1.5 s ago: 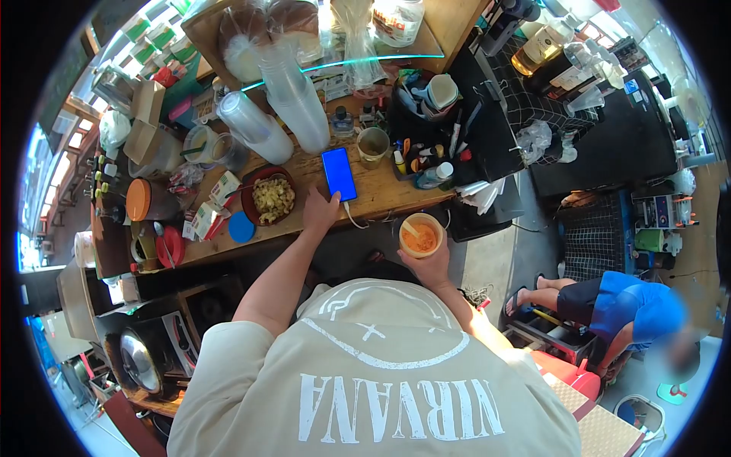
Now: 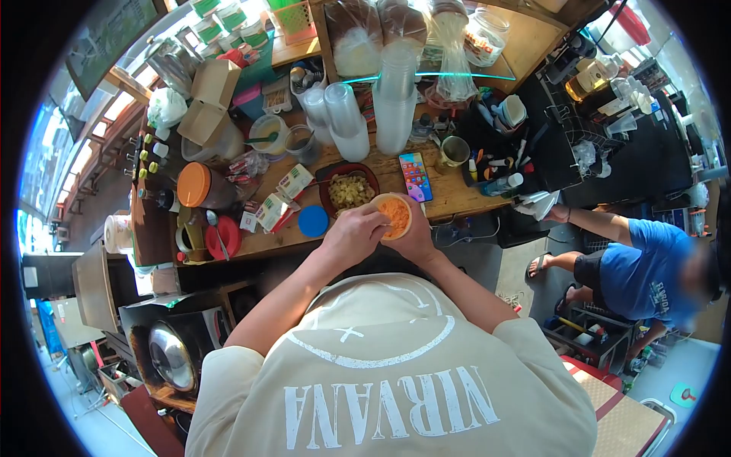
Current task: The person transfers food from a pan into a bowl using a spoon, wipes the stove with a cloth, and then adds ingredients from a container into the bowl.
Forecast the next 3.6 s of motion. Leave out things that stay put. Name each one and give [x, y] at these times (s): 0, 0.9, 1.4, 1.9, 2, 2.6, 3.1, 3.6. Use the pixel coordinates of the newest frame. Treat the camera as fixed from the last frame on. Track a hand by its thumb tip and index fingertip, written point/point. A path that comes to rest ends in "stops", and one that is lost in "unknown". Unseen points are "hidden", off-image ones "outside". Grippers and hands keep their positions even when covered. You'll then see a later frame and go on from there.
plastic tub of orange powder: [392, 216] [375, 204] [382, 211] [370, 207] [371, 206] [377, 198] [385, 202] [380, 207]
small cream plastic spoon: hidden [338, 187] [371, 206] [362, 205] [352, 196] [347, 187] [337, 179] [380, 210]
left hand: [386, 226]/[384, 222] [326, 186]/[328, 190] [355, 209]/[354, 208] [349, 198]/[349, 201] [333, 189]/[332, 194] [327, 186]/[328, 189] [334, 189]/[335, 187] [374, 204]/[371, 202]
right hand: [379, 236]/[396, 198] [370, 225]/[385, 191] [380, 229]/[393, 196] [372, 227]/[378, 192] [372, 227]/[379, 192] [371, 217]/[385, 181] [379, 221]/[392, 187] [374, 223]/[384, 189]

